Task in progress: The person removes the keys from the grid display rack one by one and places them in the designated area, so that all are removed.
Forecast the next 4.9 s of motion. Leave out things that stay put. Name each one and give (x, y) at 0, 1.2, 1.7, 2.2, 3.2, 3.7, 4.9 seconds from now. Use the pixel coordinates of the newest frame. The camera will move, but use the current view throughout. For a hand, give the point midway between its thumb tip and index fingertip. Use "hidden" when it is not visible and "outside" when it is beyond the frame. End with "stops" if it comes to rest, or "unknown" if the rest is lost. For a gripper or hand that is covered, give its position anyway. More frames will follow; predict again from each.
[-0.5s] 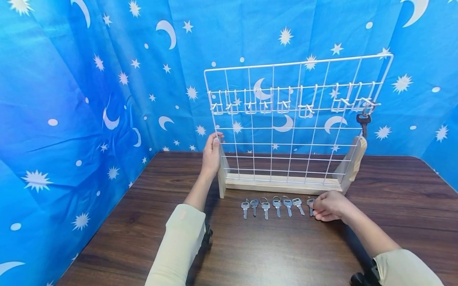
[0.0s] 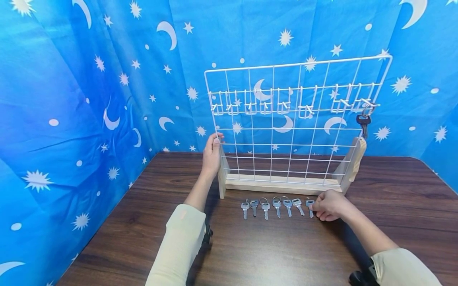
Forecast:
metal key with ring: (364, 122) (364, 122) (364, 122) (363, 122) (367, 121) (374, 118) (380, 134)
right hand: (316, 209) (346, 176) (374, 132) (368, 123) (369, 120) (375, 116) (385, 126)

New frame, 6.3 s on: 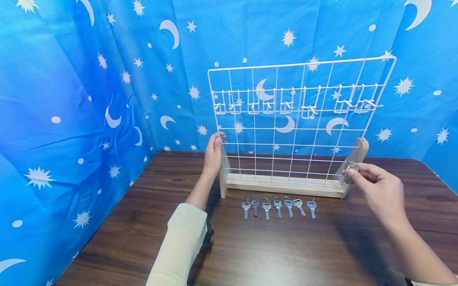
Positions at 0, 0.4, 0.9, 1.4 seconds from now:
metal key with ring: (349, 174) (341, 180) (335, 188) (328, 201)
right hand: (351, 170) (345, 177) (337, 187) (330, 201)

